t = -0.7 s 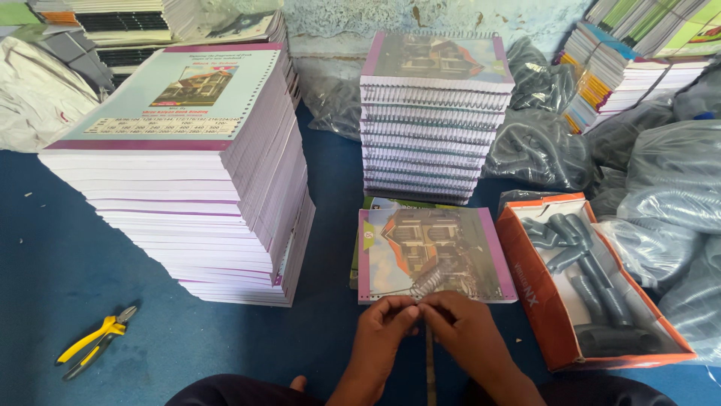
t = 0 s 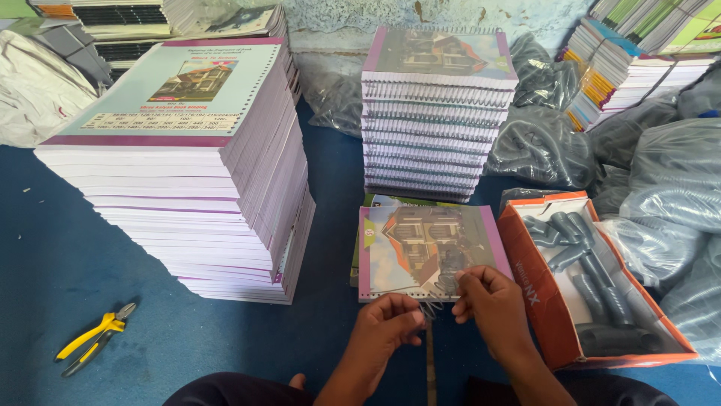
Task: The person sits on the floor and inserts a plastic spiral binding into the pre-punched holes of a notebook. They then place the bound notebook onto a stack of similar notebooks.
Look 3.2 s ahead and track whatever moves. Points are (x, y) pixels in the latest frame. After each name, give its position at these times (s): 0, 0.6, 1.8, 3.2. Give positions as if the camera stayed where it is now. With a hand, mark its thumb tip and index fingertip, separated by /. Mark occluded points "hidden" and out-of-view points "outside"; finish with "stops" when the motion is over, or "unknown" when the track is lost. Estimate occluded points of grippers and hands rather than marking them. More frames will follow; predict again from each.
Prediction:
black plastic spiral coil: (444, 291) (441, 278) (434, 278) (433, 275)
left hand: (414, 313)/(416, 309) (362, 310)/(357, 301) (396, 301)/(406, 309) (410, 302)/(418, 311)
right hand: (462, 274)/(456, 282) (481, 267)/(483, 275) (443, 284)/(439, 286) (420, 313)/(419, 306)

